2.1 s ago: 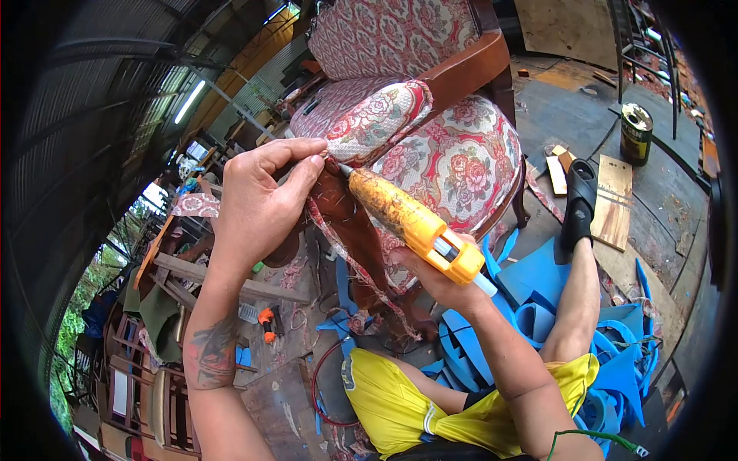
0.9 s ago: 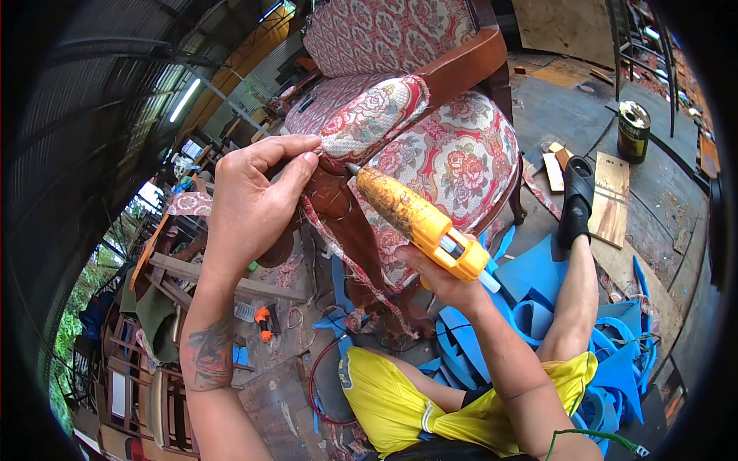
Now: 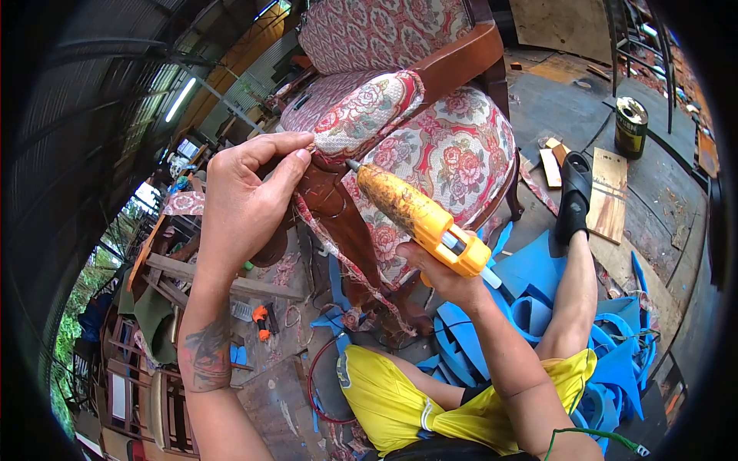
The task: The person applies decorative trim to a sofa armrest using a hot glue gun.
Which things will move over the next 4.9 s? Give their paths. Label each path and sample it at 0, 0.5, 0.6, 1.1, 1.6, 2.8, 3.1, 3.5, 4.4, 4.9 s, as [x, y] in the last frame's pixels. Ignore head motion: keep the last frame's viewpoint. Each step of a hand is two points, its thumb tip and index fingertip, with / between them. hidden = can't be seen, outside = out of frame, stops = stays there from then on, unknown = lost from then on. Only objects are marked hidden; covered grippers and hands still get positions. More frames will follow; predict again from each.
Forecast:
yellow hot glue gun: [421, 219] [425, 215] [426, 215] [430, 212] [437, 205] [526, 271] stops
floral fabric trim cord: [345, 262] [345, 261] [345, 261] [346, 262] [346, 263] [356, 236] [349, 234] [348, 164] [335, 167] [338, 166]
right hand: [396, 257]/[407, 245] [404, 256]/[404, 243] [406, 256]/[403, 240] [410, 251]/[403, 236] [420, 246]/[418, 232] [420, 219]/[421, 197] [339, 197]/[340, 180] [371, 172]/[361, 158] [370, 208]/[344, 171] [368, 207]/[354, 173]

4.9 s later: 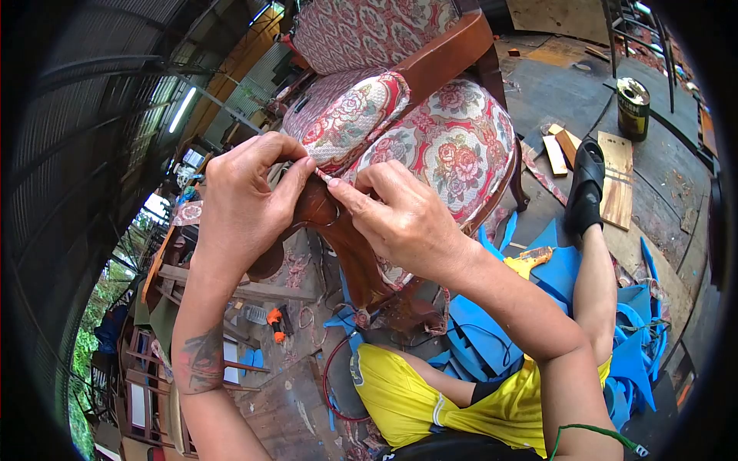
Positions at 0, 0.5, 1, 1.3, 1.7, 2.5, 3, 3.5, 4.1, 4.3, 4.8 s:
floral fabric trim cord: [325, 177] [331, 176] [439, 263] [440, 265] [444, 262] [442, 257] [441, 258] [437, 259] [432, 266] stops
left hand: [304, 165]/[300, 157] [307, 170]/[298, 161] [306, 170]/[297, 161] [309, 170]/[301, 161] [292, 199]/[318, 167] [295, 201]/[323, 166] [296, 199]/[325, 169] [298, 203]/[324, 170] [300, 207]/[323, 171] [303, 208]/[323, 171] [290, 167]/[294, 131]
right hand: [359, 214]/[341, 183] [371, 199]/[345, 178] [373, 186]/[347, 168] [371, 188]/[344, 170] [370, 194]/[351, 173] [375, 188]/[354, 169] [375, 185]/[354, 168] [369, 184]/[353, 166] [364, 193]/[349, 169] stops

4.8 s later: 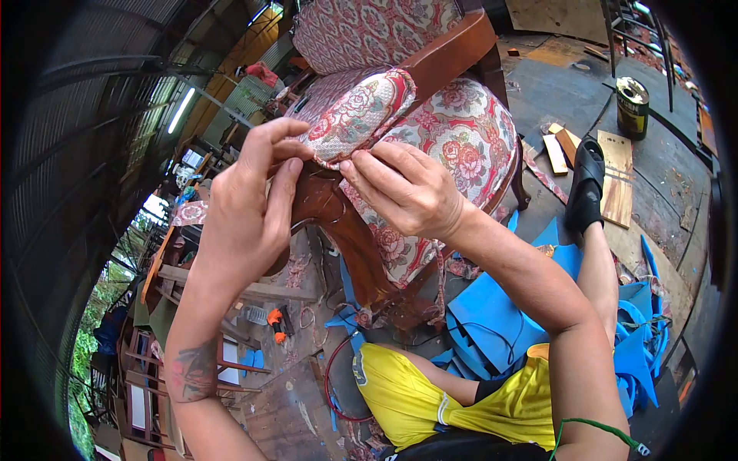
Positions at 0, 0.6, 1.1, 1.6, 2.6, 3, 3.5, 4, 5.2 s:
left hand: [298, 162]/[303, 125] [317, 157]/[312, 117] [316, 155]/[311, 119] [237, 122]/[239, 127] [300, 157]/[291, 146] [317, 164]/[296, 155] [322, 163]/[296, 154] [323, 162]/[294, 154] [331, 216]/[341, 167]
right hand: [369, 188]/[355, 164] [372, 191]/[354, 164] [366, 192]/[350, 165] [366, 189]/[349, 165] [366, 192]/[349, 165] [370, 190]/[348, 166] [372, 195]/[355, 166] [372, 200]/[369, 180] [376, 195]/[374, 178]

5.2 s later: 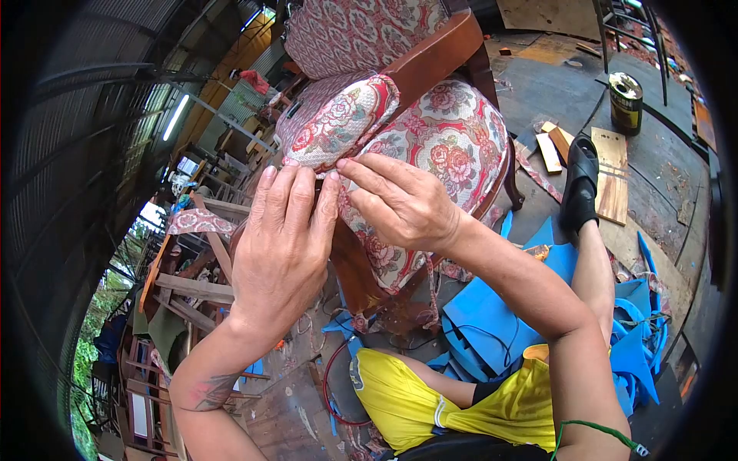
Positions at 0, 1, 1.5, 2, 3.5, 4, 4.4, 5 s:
floral fabric trim cord: [431, 277] [413, 240] [417, 242] [394, 249] [411, 252] [415, 264] [420, 276] [422, 279]
left hand: [315, 227]/[324, 178] [334, 219]/[334, 174] [334, 220]/[329, 176] [340, 228]/[321, 182] [335, 220]/[315, 181] unknown
right hand: [360, 204]/[357, 188] [420, 201]/[404, 193] [383, 172]/[368, 187] [517, 212]/[517, 209] [416, 271]/[430, 277] [417, 170]/[417, 157] [349, 172]/[353, 165] [343, 166]/[350, 162]

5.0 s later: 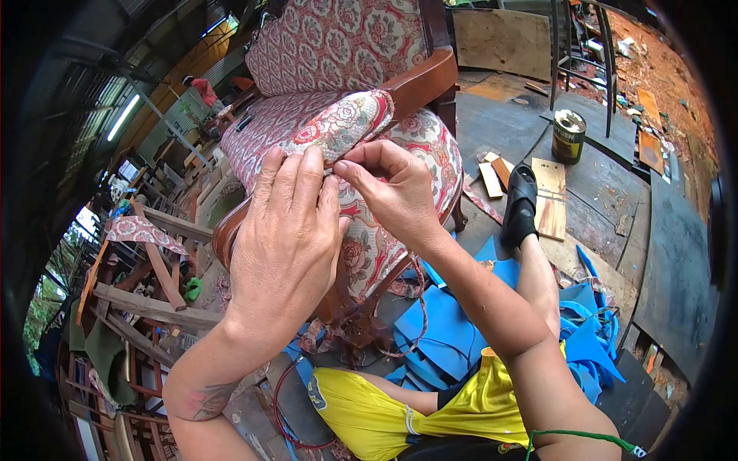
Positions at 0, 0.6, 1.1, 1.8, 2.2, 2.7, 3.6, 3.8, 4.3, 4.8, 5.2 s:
floral fabric trim cord: [417, 272] [421, 279] [411, 285] [400, 309] [399, 316] [388, 319] [347, 358] [359, 356] [380, 355] [383, 354] [337, 356]
left hand: [341, 222]/[327, 174] [322, 177]/[303, 124] [309, 171]/[294, 144] [310, 172]/[293, 153] [308, 171]/[289, 148] [308, 168]/[285, 136] [305, 316]/[313, 316] [310, 314]/[317, 314] [310, 310]/[317, 312] [314, 308]/[318, 308] [324, 311]/[336, 313]
right hand: [342, 167]/[346, 164] [341, 169]/[348, 166] [338, 170]/[346, 167] [341, 174]/[344, 168] [337, 177]/[341, 168] [337, 175]/[341, 167] [389, 172]/[392, 155] [418, 158]/[412, 147] [456, 134]/[446, 117] [451, 137]/[442, 118] [413, 181]/[415, 157]

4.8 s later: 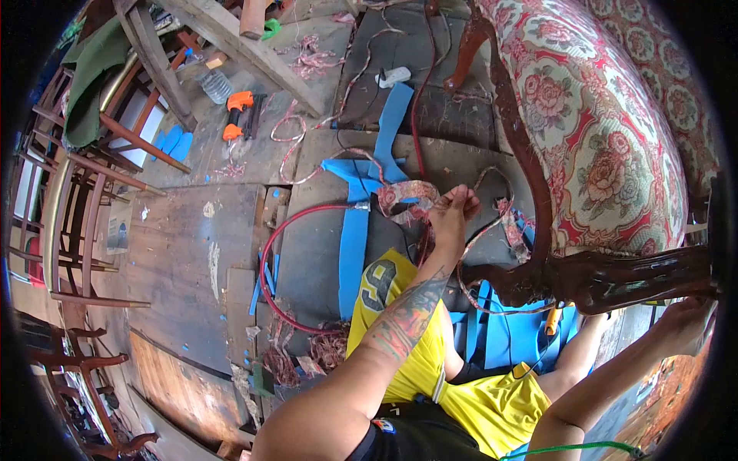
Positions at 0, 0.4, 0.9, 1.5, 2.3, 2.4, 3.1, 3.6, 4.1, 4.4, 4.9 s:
floral fabric trim cord: [470, 297] [484, 300] [489, 300] [506, 308] [516, 307] [517, 308] [517, 307] [515, 309] [512, 311] [535, 333] [494, 315]
left hand: [460, 187]/[464, 192] [457, 195]/[459, 205] [457, 199]/[457, 209] [459, 200]/[461, 207] [460, 202]/[463, 208] [460, 201]/[463, 208] [460, 203]/[465, 208] [459, 202]/[464, 208] [435, 198]/[443, 202] [449, 203]/[455, 205] [489, 236]/[479, 240]

